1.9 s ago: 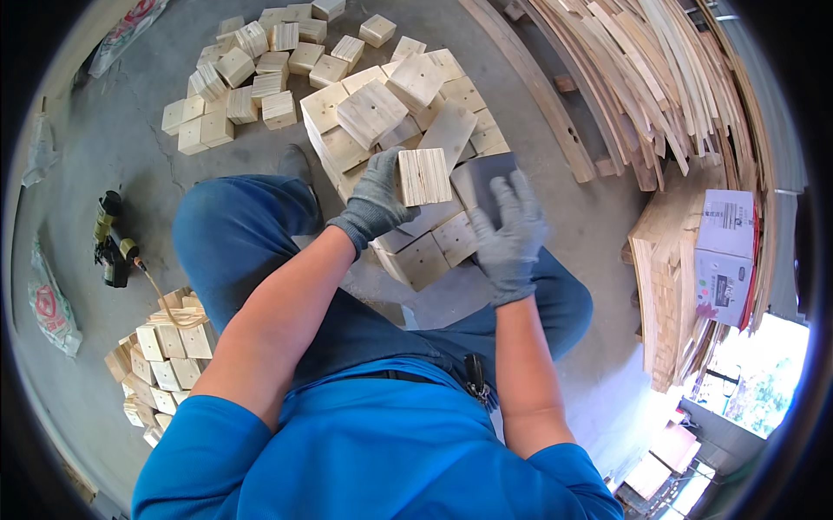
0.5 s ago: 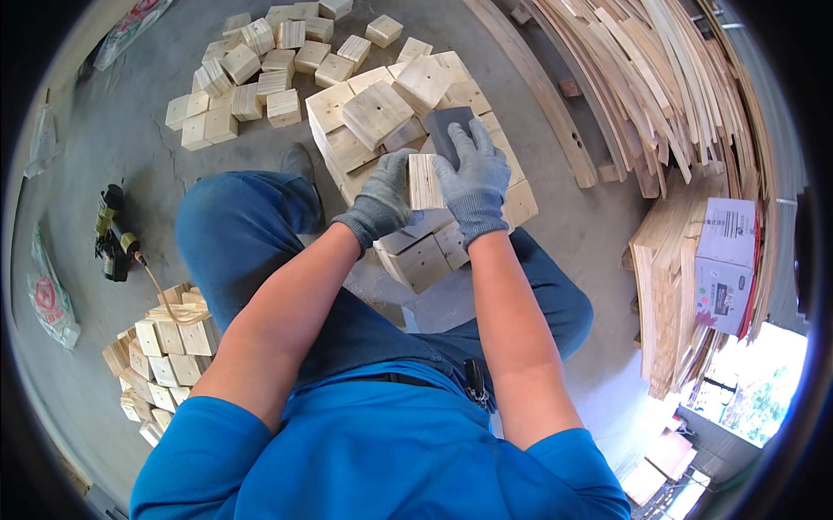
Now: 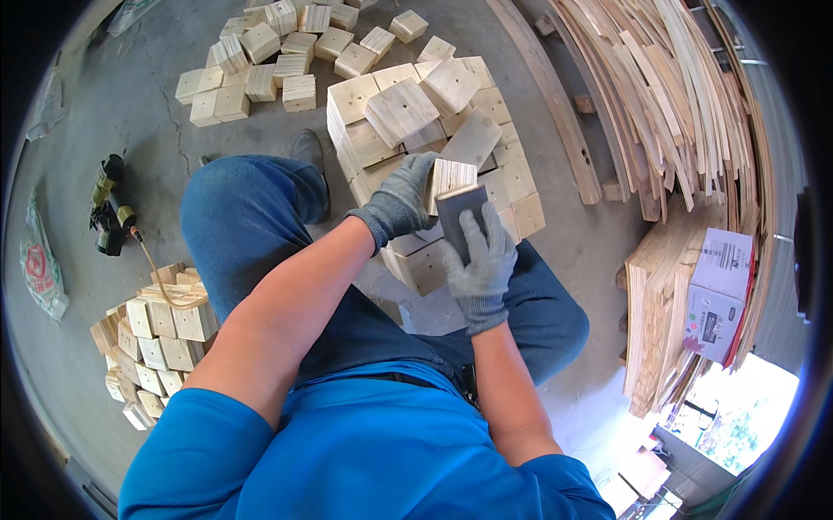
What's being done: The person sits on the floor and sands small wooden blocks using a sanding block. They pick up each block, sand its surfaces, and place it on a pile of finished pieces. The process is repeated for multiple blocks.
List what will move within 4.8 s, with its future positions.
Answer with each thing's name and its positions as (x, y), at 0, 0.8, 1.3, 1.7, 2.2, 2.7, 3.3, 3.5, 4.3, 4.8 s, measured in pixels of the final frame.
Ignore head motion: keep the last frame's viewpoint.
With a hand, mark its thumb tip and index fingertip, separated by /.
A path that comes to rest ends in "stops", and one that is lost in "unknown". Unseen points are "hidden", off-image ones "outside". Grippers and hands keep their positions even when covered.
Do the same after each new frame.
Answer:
small wooden block: (452, 179) (452, 182) (440, 189) (454, 185) (448, 187) (454, 184) (446, 187) (456, 186) (471, 185) (471, 205)
dark sanding block: (463, 218) (453, 230) (459, 135) (462, 234) (481, 149) (469, 227) (477, 197) (471, 235) (523, 190) (499, 257)
left hand: (440, 215)/(440, 161) (447, 217)/(442, 159) (440, 214)/(437, 158) (446, 215)/(440, 160) (438, 213)/(438, 158) (441, 217)/(440, 160) (440, 216)/(441, 160) (444, 216)/(443, 159) (450, 215)/(454, 153) (445, 228)/(464, 172)
right hand: (448, 245)/(465, 212) (441, 263)/(455, 226) (445, 163)/(461, 130) (448, 263)/(464, 229) (466, 176)/(486, 145) (455, 256)/(474, 224) (461, 221)/(482, 187) (454, 263)/(475, 229) (505, 214)/(530, 184) (481, 286)/(504, 253)

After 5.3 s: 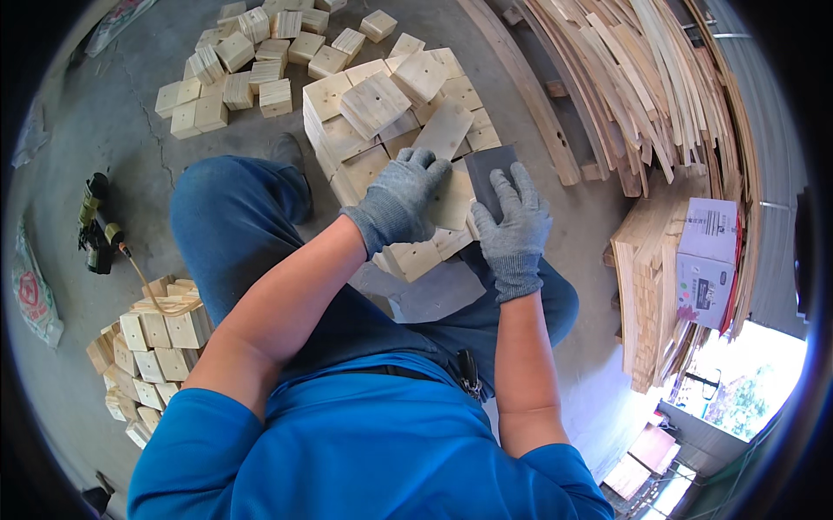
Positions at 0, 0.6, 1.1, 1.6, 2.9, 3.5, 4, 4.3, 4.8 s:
small wooden block: (452, 198) (435, 161) (417, 130) (440, 154) (569, 214) (519, 141) (463, 112) (453, 112) (443, 115)
dark sanding block: (492, 178) (469, 251) (456, 197) (455, 216) stops
left hand: (424, 219)/(444, 167) (426, 192)/(417, 129) (414, 143)/(419, 125) (433, 165)/(438, 150) (393, 72)/(399, 67) (391, 103)/(396, 87) (410, 125)/(414, 99) (408, 130)/(407, 102) (422, 124)/(424, 104)
right hand: (477, 211)/(495, 178) (455, 284)/(475, 251) (438, 225)/(465, 194) (455, 222)/(482, 199) (574, 230)/(570, 220) (517, 144)/(537, 140) (459, 121)/(478, 109) (447, 121)/(467, 106) (445, 116)/(458, 114)

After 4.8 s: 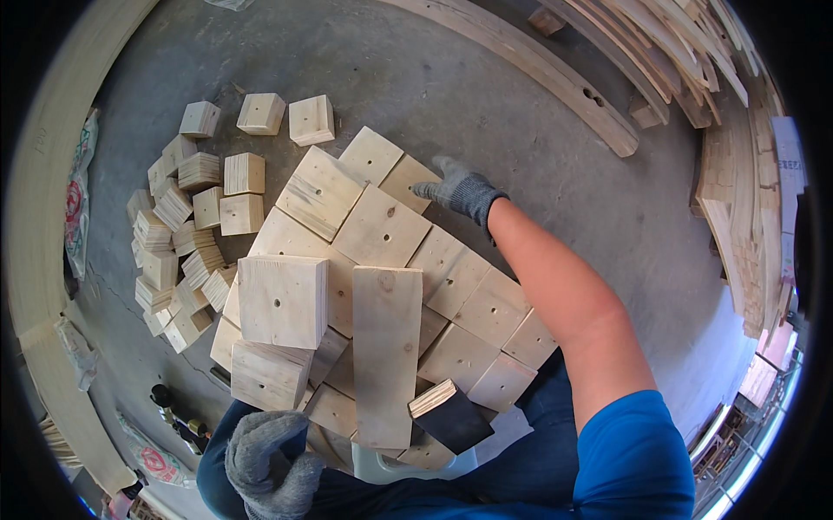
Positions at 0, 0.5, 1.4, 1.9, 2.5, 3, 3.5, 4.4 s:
small wooden block: (271, 374) (271, 374) (271, 374) (271, 374) (271, 374) (271, 374) (271, 337) (367, 393)
left hand: (313, 454)/(296, 423) (340, 466)/(311, 433) outside outside outside (449, 474)/(446, 459) (303, 366)/(222, 323) (354, 420)/(360, 398)
right hand: (412, 191)/(433, 161) (440, 188)/(454, 159) (518, 303)/(534, 254) (502, 316)/(507, 277) (491, 312)/(494, 280) (503, 314)/(509, 275) (507, 316)/(516, 267) (478, 373)/(493, 317)

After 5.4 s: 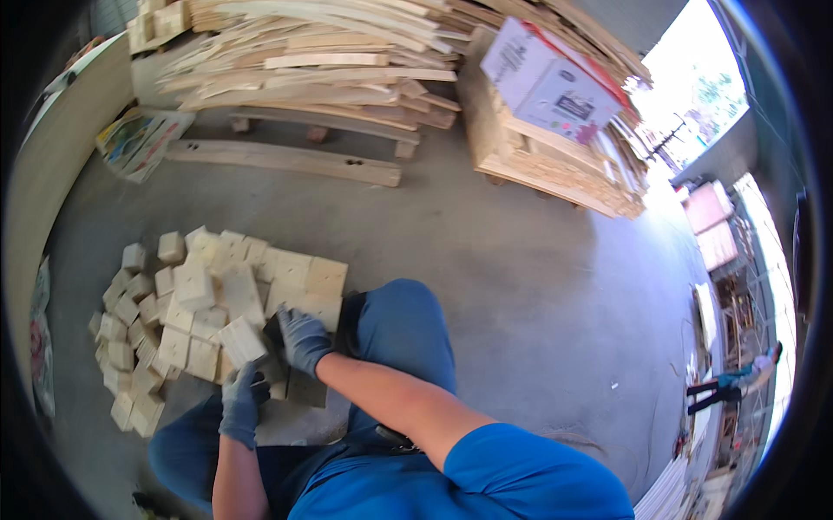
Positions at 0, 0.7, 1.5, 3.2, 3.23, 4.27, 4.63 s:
dark sanding block: (277, 338) (259, 323) (242, 354) (225, 324) (229, 331) (257, 367) (221, 322)
small wooden block: (241, 343) (253, 336) (248, 325) (257, 340) (256, 342) (263, 323) (259, 340)
left hand: (249, 363)/(257, 362) (270, 369)/(221, 336) (279, 355)/(238, 321) stops
right hand: (289, 340)/(284, 306) (269, 342)/(273, 285) (269, 375)/(249, 329) (246, 338)/(234, 301) (252, 346)/(238, 309) (286, 384)/(263, 347) (244, 338)/(231, 300)

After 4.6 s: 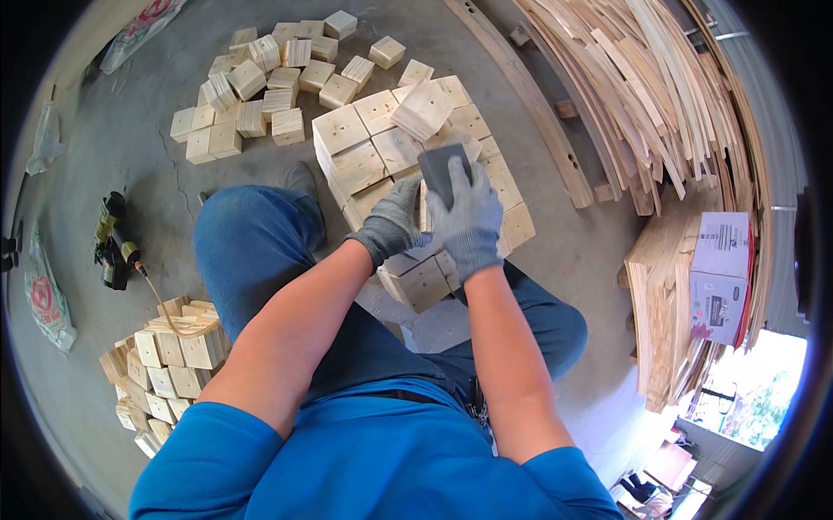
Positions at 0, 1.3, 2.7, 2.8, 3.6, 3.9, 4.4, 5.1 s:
dark sanding block: (445, 173) (453, 221) (465, 182) (467, 171) (466, 187) (468, 201) (456, 198) (444, 241)
small wooden block: (426, 208) (436, 197) (434, 205) (436, 203) (434, 207) (434, 207) (429, 207) (442, 199)
right hand: (432, 200)/(458, 162) (440, 245)/(465, 205) (453, 206)/(480, 171) (453, 194)/(481, 162) (452, 210)/(480, 174) (453, 222)/(482, 188) (443, 222)/(469, 184) (434, 270)/(457, 226)

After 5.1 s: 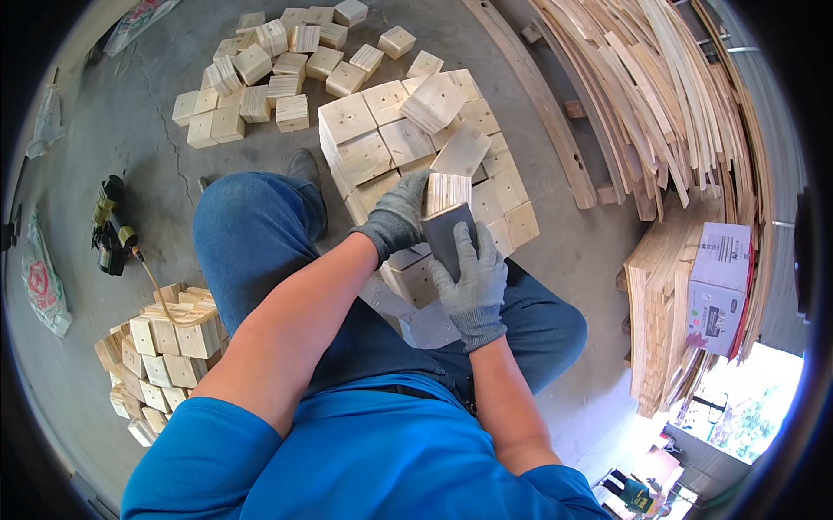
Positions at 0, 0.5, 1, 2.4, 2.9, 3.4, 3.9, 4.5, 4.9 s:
dark sanding block: (449, 237) (454, 186) (449, 203) (471, 167) (500, 224) (486, 222) (471, 217) (471, 224) (474, 226)
small wooden block: (448, 194) (432, 199) (437, 179) (449, 203) (448, 201) (438, 195) (431, 194) (443, 192) (444, 195)
left hand: (445, 228)/(434, 175) (440, 224)/(433, 173) (443, 225)/(433, 174) (440, 229)/(434, 176) (436, 232)/(431, 171) (434, 208)/(410, 164) (427, 207)/(412, 171) (436, 222)/(432, 164) (439, 225)/(437, 176)
right hand: (437, 265)/(462, 222) (437, 214)/(465, 171) (437, 233)/(461, 191) (468, 186)/(489, 156) (489, 240)/(517, 215) (476, 241)/(499, 221) (461, 236)/(481, 217) (461, 243)/(482, 223) (464, 246)/(485, 227)

